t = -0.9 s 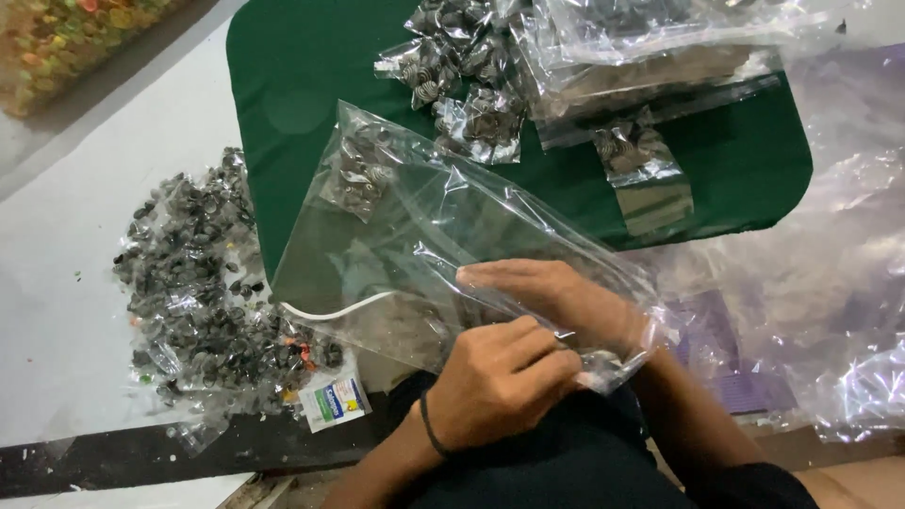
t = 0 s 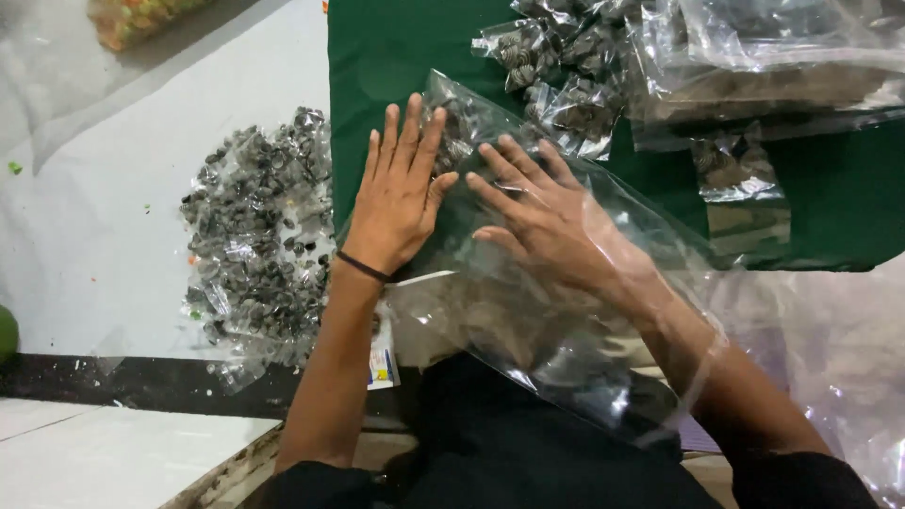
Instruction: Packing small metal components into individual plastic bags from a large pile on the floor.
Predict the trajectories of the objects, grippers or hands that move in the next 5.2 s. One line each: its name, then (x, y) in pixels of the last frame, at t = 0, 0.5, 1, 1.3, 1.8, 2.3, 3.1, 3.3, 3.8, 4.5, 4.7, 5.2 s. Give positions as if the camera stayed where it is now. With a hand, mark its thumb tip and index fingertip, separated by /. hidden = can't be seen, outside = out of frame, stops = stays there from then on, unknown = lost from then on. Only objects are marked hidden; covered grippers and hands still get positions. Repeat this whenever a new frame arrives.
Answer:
large clear plastic bag with packets in one corner: (530, 262) (482, 188) (490, 176) (485, 175) (481, 179) (480, 179) (503, 178) stops
small clear packet of dark ridged components: (737, 178) (737, 178) (737, 178) (737, 178) (737, 178) (737, 178) (732, 164) (727, 172) (682, 233) (621, 227) (619, 229) (608, 237)
left hand: (456, 174)/(441, 112) (420, 118)/(407, 57) (430, 121)/(414, 54) (431, 122)/(415, 51) (428, 123)/(409, 53) (429, 123)/(413, 53) (486, 306)/(478, 223) (597, 329)/(599, 259) (673, 239)/(693, 239) (626, 237)/(632, 217) (626, 245)/(627, 223) (623, 248)/(610, 226)
right hand: (481, 234)/(473, 175) (476, 272)/(459, 199) (541, 287)/(532, 216) (560, 294)/(562, 229) (624, 224)/(612, 226) (796, 195)/(777, 225) (741, 202)/(770, 160) (760, 202)/(771, 187) (710, 273)/(707, 279) (690, 264)/(692, 211) (648, 250)/(677, 202) (654, 246)/(668, 217)

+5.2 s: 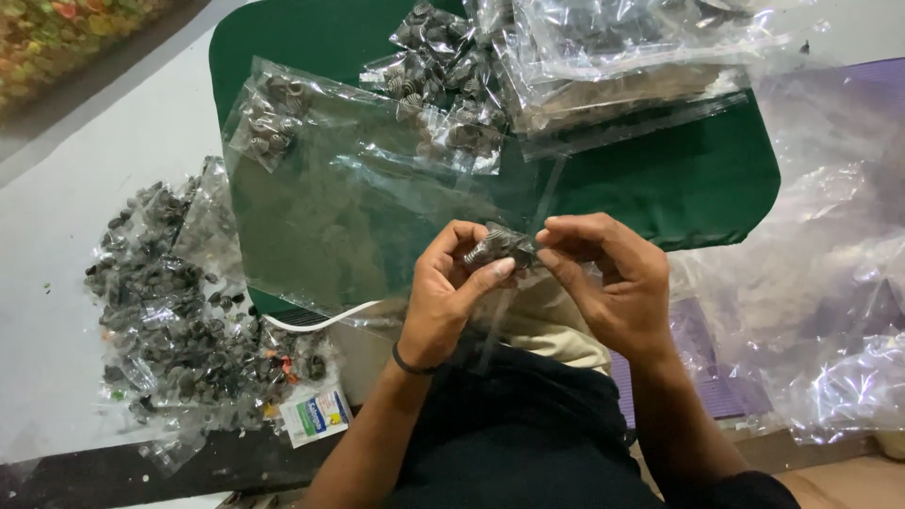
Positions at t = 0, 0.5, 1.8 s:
left hand: (513, 260)/(501, 241) (505, 253)/(508, 240) (495, 234)/(488, 230)
right hand: (540, 254)/(544, 227) (540, 252)/(538, 235) (562, 250)/(558, 209)

